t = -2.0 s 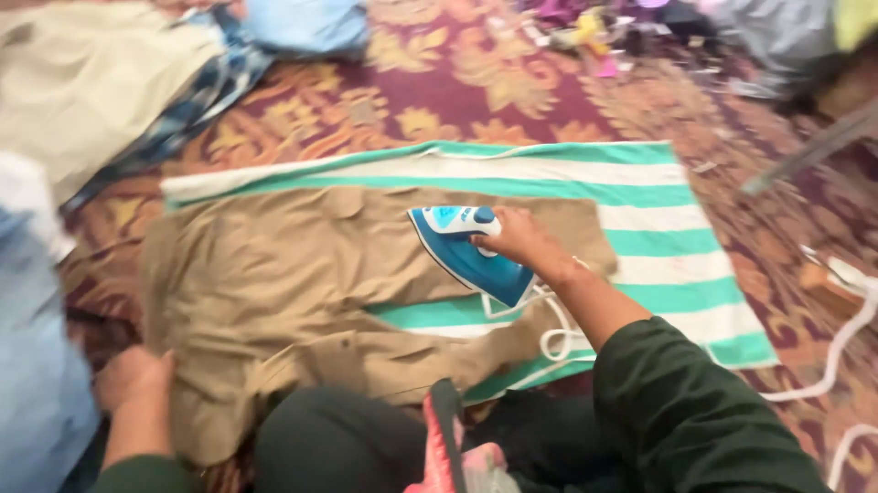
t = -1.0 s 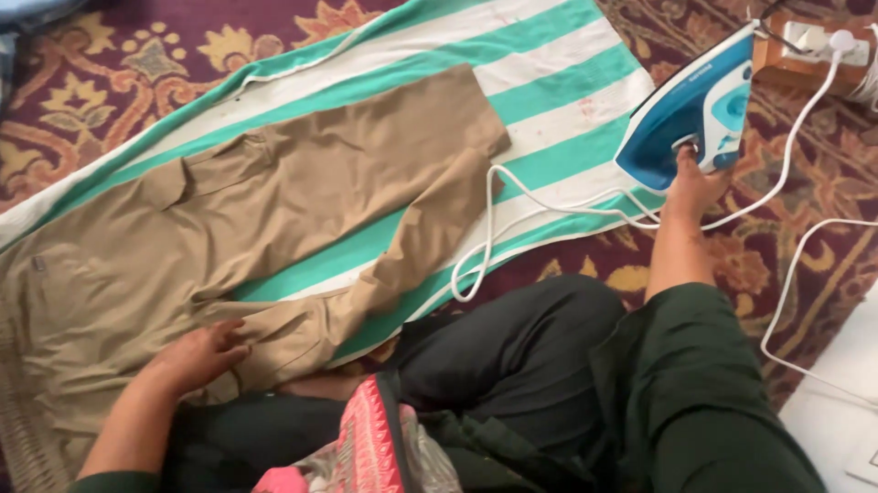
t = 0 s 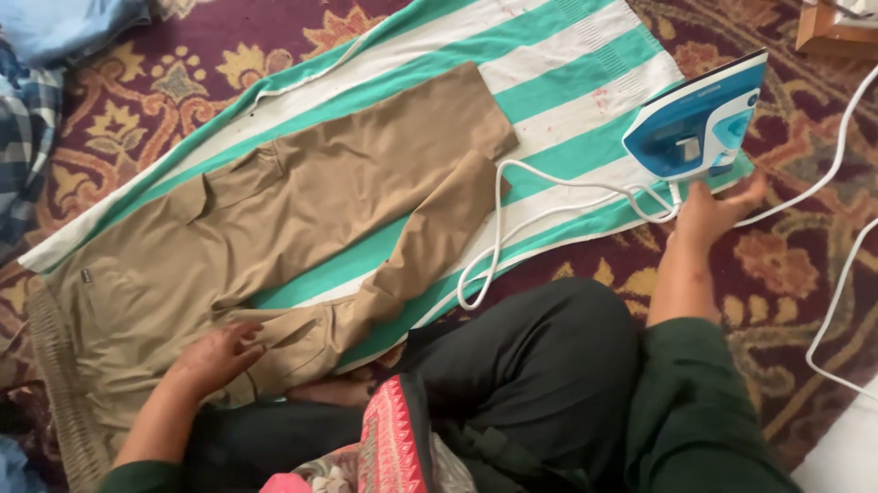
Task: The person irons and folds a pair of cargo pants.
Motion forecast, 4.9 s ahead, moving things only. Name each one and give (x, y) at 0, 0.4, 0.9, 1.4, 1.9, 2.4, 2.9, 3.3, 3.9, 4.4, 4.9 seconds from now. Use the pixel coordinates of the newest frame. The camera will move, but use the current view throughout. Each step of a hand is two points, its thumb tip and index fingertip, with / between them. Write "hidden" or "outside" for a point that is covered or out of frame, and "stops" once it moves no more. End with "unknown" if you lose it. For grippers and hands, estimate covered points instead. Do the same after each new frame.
khaki cargo pants: (254, 240) (265, 252) (257, 258) (257, 262) (263, 264) (323, 226) (325, 223) (322, 214) (335, 200) (343, 216) (368, 208)
left hand: (260, 351)/(257, 329) (342, 354)/(344, 324) (336, 378)/(330, 335) (306, 317)/(311, 304) (324, 331)/(298, 293) (331, 325)/(326, 280) (299, 308)/(296, 295) (300, 300)/(265, 270) (226, 285)/(198, 272) (337, 330)/(310, 328) (377, 367)/(299, 318)
right hand: (681, 177)/(742, 165) (521, 254)/(498, 240) (593, 260)/(593, 259) (536, 235)/(534, 216) (429, 242)/(414, 232) (516, 198)/(512, 178) (422, 280)/(407, 259) (414, 266)/(406, 250) (429, 193)/(427, 182) (343, 306)/(327, 265) (377, 165)/(378, 155)

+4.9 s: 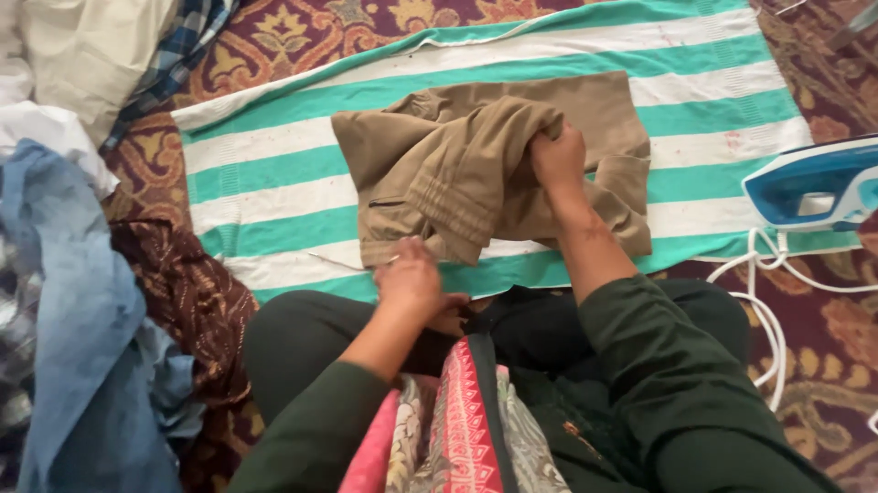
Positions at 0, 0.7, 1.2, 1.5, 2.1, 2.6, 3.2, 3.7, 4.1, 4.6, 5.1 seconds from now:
khaki cargo pants: (487, 171) (490, 161) (508, 162) (509, 154) (418, 138) (390, 173) (354, 178) (360, 180) (363, 179) (378, 158) (440, 177)
left hand: (469, 302)/(413, 238) (390, 170)/(404, 164) (395, 165)/(425, 158) (462, 264)/(429, 181) (207, 138)/(229, 102) (158, 199)/(172, 168) (93, 217)/(103, 186) (112, 225)/(124, 194) (113, 218)/(131, 186) (127, 210)/(141, 188) (363, 207)/(364, 207)
right hand: (536, 125)/(537, 119) (501, 188)/(505, 170) (458, 205)/(452, 195) (462, 169)/(456, 173) (510, 203)/(504, 208) (520, 150)/(512, 124) (526, 224)/(516, 211) (597, 91)/(599, 91) (503, 257)/(519, 220) (695, 118)/(701, 112) (541, 159)/(546, 98)

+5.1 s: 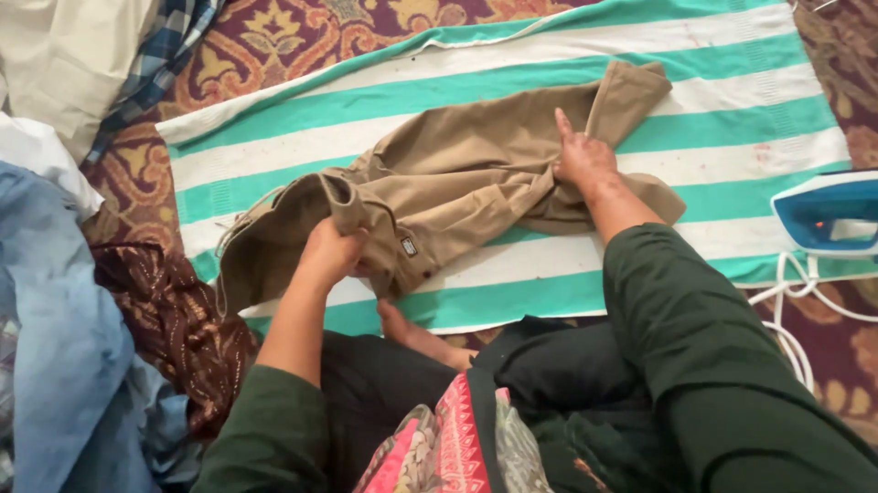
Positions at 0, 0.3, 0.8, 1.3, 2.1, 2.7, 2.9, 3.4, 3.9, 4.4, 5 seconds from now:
khaki cargo pants: (446, 192) (447, 193) (428, 169) (366, 68) (374, 163) (397, 156) (399, 154) (397, 150) (393, 141) (387, 132) (397, 133)
left hand: (364, 229)/(365, 227) (368, 225)/(353, 205) (315, 165)/(283, 131) (214, 140)/(204, 128) (236, 273)/(230, 269) (200, 229)/(156, 228) (324, 198)/(325, 180) (412, 234)/(410, 231) (455, 183)/(440, 141) (441, 188)/(423, 135) (514, 204)/(513, 198)
right hand: (552, 169)/(561, 104) (520, 155)/(529, 90) (549, 78)/(546, 70) (611, 22)/outside (651, 195)/(642, 184) (710, 195)/(698, 185) (728, 173)/(711, 171) (703, 198)/(710, 195) (632, 169)/(649, 132) (655, 153)/(667, 131) (560, 206)/(562, 202)

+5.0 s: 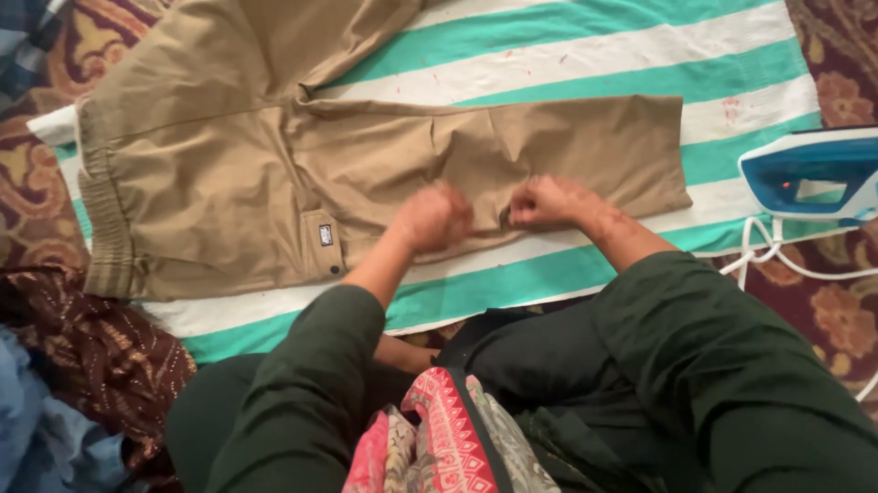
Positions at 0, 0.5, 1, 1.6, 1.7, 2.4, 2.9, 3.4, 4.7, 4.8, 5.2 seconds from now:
blue and white steam iron: (815, 175) (815, 175) (815, 175) (815, 175) (815, 175) (815, 175) (815, 175) (835, 170) (655, 165) (658, 163) (654, 188)
khaki cargo pants: (322, 151) (325, 149) (329, 147) (329, 147) (329, 147) (329, 147) (329, 147) (355, 138) (344, 151) (351, 151) (344, 153)
left hand: (465, 224)/(463, 216) (452, 106)/(449, 96) (485, 132)/(481, 105) (505, 226)/(508, 183) (507, 233)/(507, 189) (509, 249)/(510, 203) (498, 253)/(501, 242) (456, 242)/(464, 254) (442, 246)/(456, 251) (445, 246)/(458, 254) (450, 249)/(457, 258)
right hand: (514, 224)/(516, 218) (477, 275)/(464, 256) (500, 155)/(495, 131) (551, 157)/(564, 115) (553, 163)/(571, 122) (606, 179)/(620, 142) (713, 153)/(739, 133) (821, 193)/outside (667, 143)/(694, 141) (667, 138)/(696, 137) (662, 172)/(692, 162)

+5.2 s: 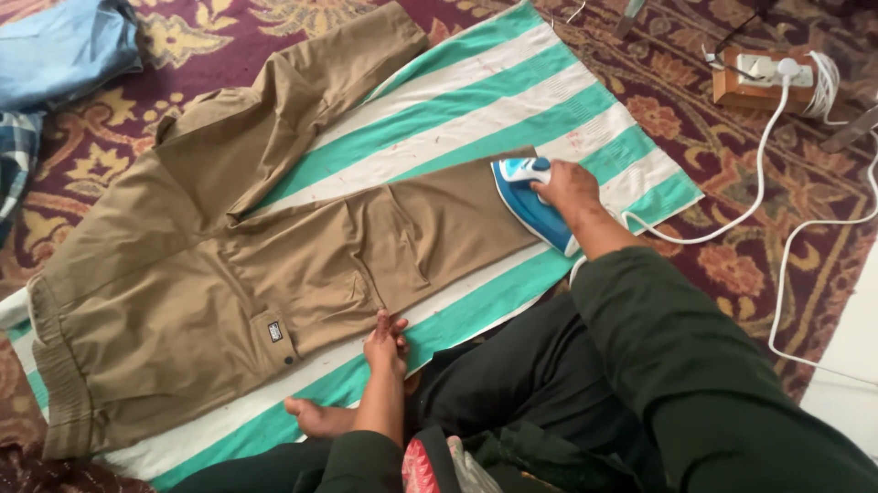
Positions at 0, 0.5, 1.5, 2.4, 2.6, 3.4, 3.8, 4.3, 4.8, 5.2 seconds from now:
blue and white steam iron: (535, 200) (532, 183) (538, 179) (411, 287) (429, 265) (407, 194) (440, 189) (390, 210) (419, 192) (412, 257)
khaki cargo pants: (254, 253) (253, 263) (246, 254) (239, 260) (244, 258) (241, 267) stops
right hand: (530, 185)/(551, 170) (530, 166)/(553, 151) (535, 171)/(553, 151) (420, 286)/(411, 262) (436, 257)/(432, 235) (409, 191)/(412, 163) (442, 185)/(444, 158) (398, 207)/(395, 182) (423, 191)/(423, 164) (416, 253)/(408, 229)

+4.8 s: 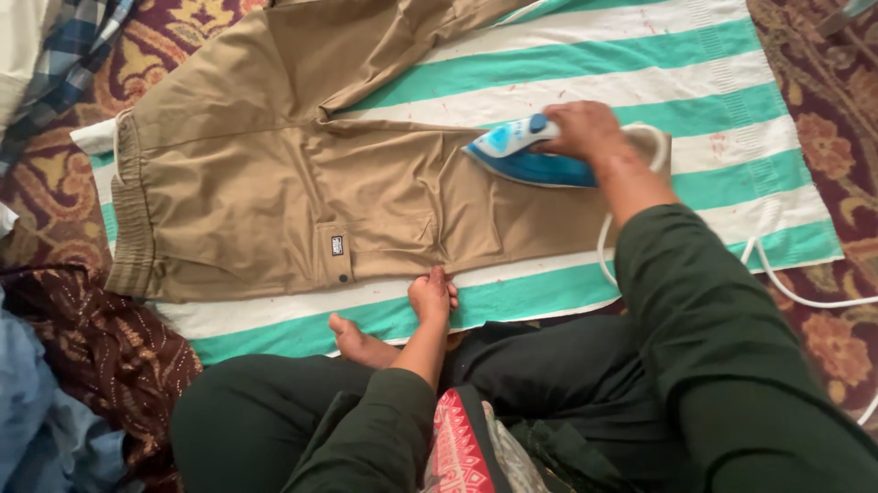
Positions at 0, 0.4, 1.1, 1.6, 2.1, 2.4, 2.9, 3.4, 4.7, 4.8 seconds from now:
blue and white steam iron: (528, 152) (498, 217) (574, 134) (589, 145) (580, 141) (574, 146) (515, 214) (531, 176) (405, 157) (431, 145)
left hand: (438, 266)/(450, 279) (435, 268)/(448, 280) (473, 270)/(478, 288) (532, 222)/(513, 183) (512, 184)/(493, 147) (511, 198)/(497, 167) (470, 227)/(461, 213) (469, 234)/(465, 225) (291, 294)/(276, 262) (290, 293)/(276, 263)
right hand: (533, 152)/(544, 123) (504, 215)/(504, 187) (577, 125)/(604, 108) (598, 135)/(626, 115) (589, 130)/(616, 114) (582, 137)/(610, 123) (514, 192)/(535, 181) (529, 151)/(553, 140) (406, 155)/(411, 124) (431, 142)/(441, 114)

